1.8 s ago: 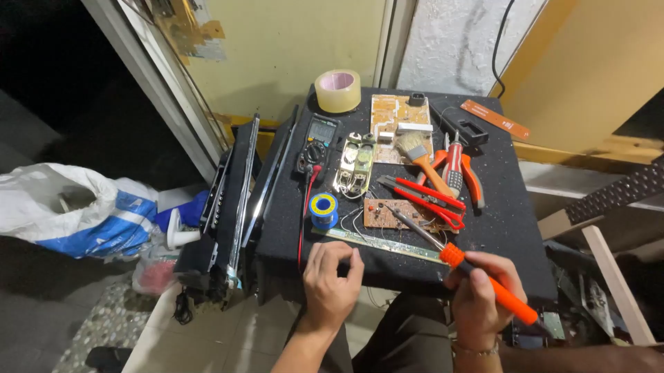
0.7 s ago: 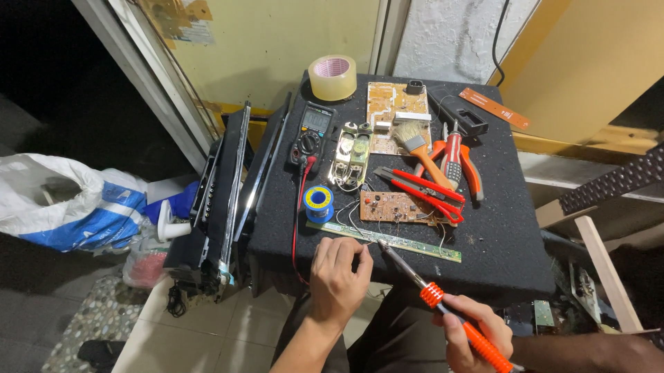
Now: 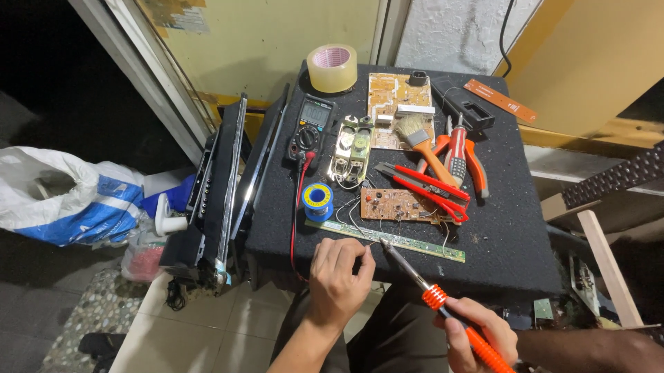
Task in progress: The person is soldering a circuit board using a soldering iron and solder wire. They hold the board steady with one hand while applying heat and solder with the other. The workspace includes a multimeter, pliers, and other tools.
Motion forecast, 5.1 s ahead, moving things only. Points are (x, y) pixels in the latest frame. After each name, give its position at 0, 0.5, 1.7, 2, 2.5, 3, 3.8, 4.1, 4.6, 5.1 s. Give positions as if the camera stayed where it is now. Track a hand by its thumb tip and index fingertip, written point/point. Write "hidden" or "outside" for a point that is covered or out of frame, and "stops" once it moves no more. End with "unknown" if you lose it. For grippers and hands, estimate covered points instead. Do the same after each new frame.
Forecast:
orange soldering iron: (438, 300) (441, 304) (533, 244) (532, 244) (529, 244) (534, 245) (426, 237) (424, 237) stops
left hand: (363, 244)/(361, 258) (363, 245)/(361, 255) (364, 246)/(362, 242) (375, 258)/(373, 237) (364, 232)/(361, 230) (347, 223)/(345, 221) (336, 218)/(338, 236) stops
right hand: (453, 319)/(453, 301) (458, 323)/(457, 304) (530, 254)/(547, 243) (527, 253)/(544, 244) (524, 253)/(540, 244) (541, 266)/(551, 250) (446, 245)/(439, 232) (444, 246)/(436, 233) (440, 245)/(434, 234) (436, 245)/(431, 235)

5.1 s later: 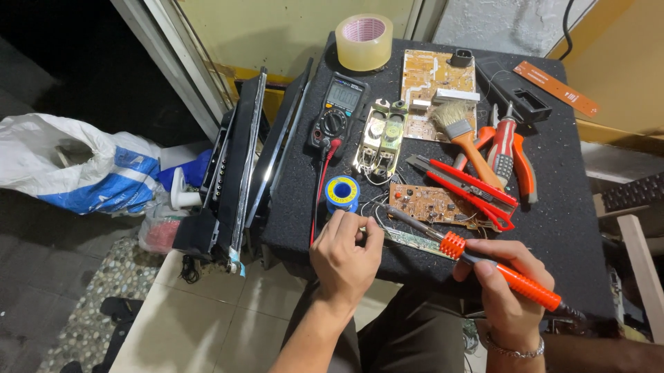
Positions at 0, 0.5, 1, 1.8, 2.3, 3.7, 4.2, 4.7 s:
right hand: (478, 261)/(471, 247) (476, 261)/(468, 245) (473, 261)/(467, 244) (471, 262)/(464, 244) (470, 262)/(463, 243) (466, 262)/(461, 243) stops

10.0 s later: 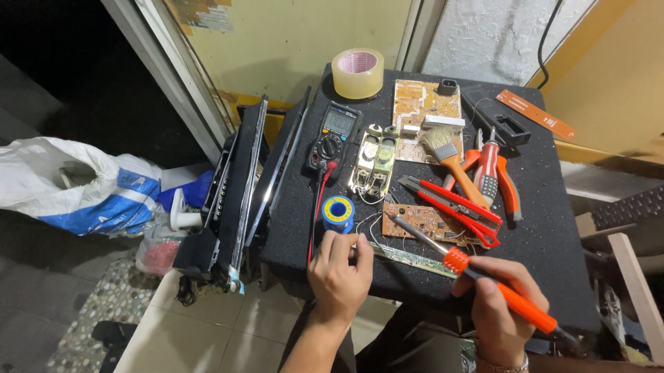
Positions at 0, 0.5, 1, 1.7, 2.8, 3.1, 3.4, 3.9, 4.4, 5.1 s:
orange soldering iron: (462, 264) (509, 273) (513, 270) (490, 269) (483, 270) (483, 270) (481, 269) (485, 269) stops
left hand: (358, 236)/(357, 247) (385, 232)/(381, 231) (412, 212)/(411, 208) (412, 200)/(407, 208) (411, 204)/(406, 212) stops
right hand: (482, 278)/(474, 260) (548, 296)/(526, 276) (540, 294)/(533, 273) (513, 282)/(511, 270) (503, 283)/(503, 270) (503, 283)/(504, 270) (501, 284)/(501, 270) (506, 283)/(507, 270) (504, 284)/(503, 272) (506, 289)/(506, 274)

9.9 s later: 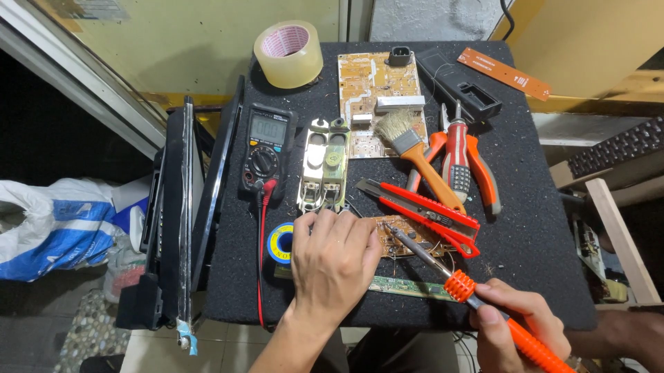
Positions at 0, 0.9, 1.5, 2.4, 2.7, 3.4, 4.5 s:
orange soldering iron: (464, 290) (471, 290) (468, 291) (465, 290) (464, 289) (482, 294) (490, 293)
right hand: (488, 307)/(487, 286) (497, 308)/(493, 288) (495, 310)/(491, 289) (490, 307)/(487, 286) (488, 307)/(487, 287) (514, 313)/(505, 295) (522, 310)/(515, 290)

